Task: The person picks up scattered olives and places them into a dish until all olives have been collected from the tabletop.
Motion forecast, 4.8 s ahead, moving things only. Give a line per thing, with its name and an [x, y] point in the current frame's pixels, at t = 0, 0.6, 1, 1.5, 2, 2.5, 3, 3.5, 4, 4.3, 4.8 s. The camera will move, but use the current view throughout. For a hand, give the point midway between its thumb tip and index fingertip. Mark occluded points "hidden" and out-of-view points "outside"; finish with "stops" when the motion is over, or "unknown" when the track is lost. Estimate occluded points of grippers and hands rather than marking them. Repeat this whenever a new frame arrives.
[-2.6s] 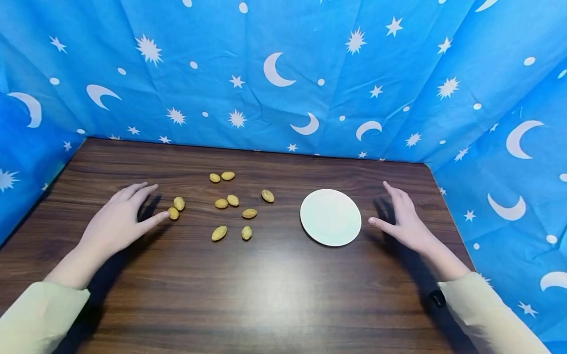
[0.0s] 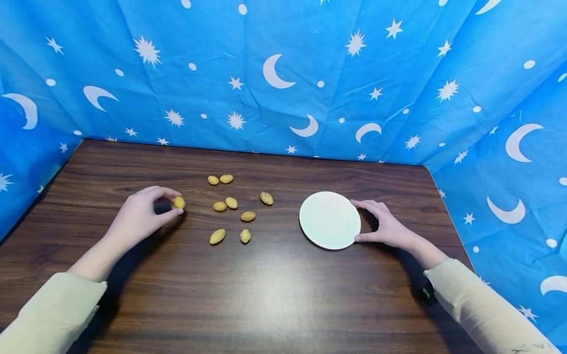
yellow olive: [179, 203] [234, 202] [264, 210] [296, 215] [314, 222] [318, 228] [323, 231] stops
left hand: [172, 203] [224, 202] [254, 210] [285, 216] [303, 222] [306, 229] [298, 220] [268, 202] [258, 196] stops

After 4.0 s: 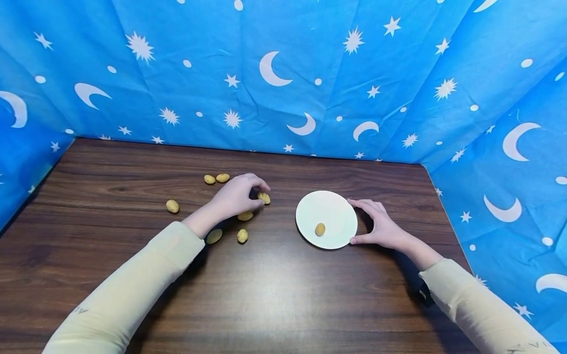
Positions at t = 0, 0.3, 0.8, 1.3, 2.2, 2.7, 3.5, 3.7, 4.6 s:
speckled yellow olive: [264, 198] [264, 198] [264, 198] [274, 199] [308, 216] [312, 221] stops
left hand: [255, 196] [255, 197] [254, 197] [264, 198] [298, 217] [301, 220] [285, 209] [273, 206] [240, 211]

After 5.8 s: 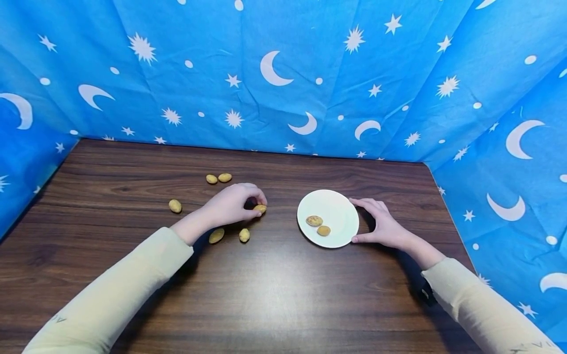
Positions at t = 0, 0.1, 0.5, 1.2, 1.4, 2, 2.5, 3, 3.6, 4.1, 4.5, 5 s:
yellow olive: [260, 208] [263, 207] [280, 205] [303, 206] [307, 208] [312, 211] stops
left hand: [252, 209] [256, 207] [272, 205] [294, 207] [298, 209] [301, 210] [295, 208] [270, 211] [247, 221] [239, 227] [237, 234] [236, 234]

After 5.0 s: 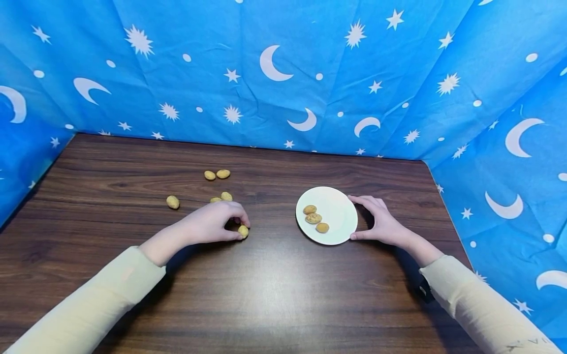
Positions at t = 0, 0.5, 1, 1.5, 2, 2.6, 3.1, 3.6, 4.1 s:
yellow olive: [244, 231] [254, 225] [277, 217] [300, 206] [317, 201] [319, 209] stops
left hand: [234, 231] [245, 225] [269, 217] [290, 207] [306, 202] [308, 209] [306, 207] [291, 203] [258, 205]

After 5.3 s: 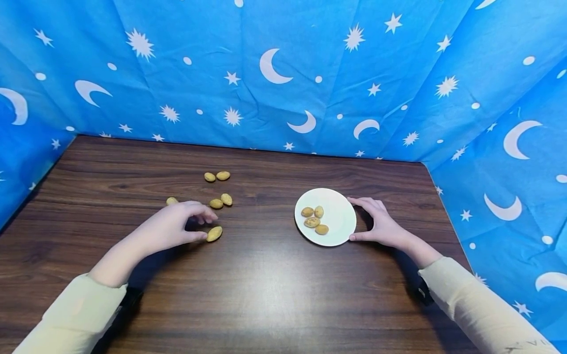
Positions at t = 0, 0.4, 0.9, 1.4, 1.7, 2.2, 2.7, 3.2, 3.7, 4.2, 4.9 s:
long yellow olive: [214, 234] [214, 234] [215, 234] [228, 227] [240, 221] [260, 216] [282, 215] [303, 214] [318, 213] [326, 217] [326, 220]
left hand: [203, 227] [206, 234] [208, 233] [220, 225] [232, 219] [252, 215] [273, 214] [294, 214] [308, 214] [315, 217] [314, 217]

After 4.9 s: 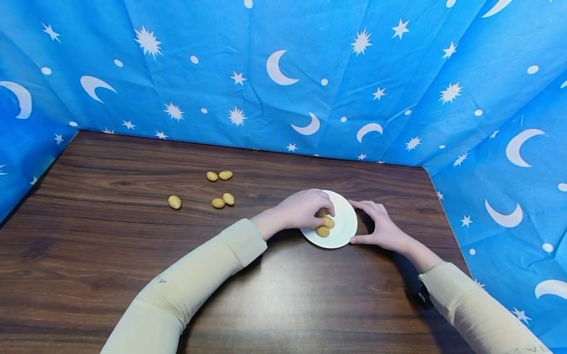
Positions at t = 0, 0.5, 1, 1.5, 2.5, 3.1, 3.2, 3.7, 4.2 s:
left hand: [316, 219] [301, 212] [283, 204] [262, 198] [231, 195] [224, 197] [223, 197] [222, 200] [227, 199]

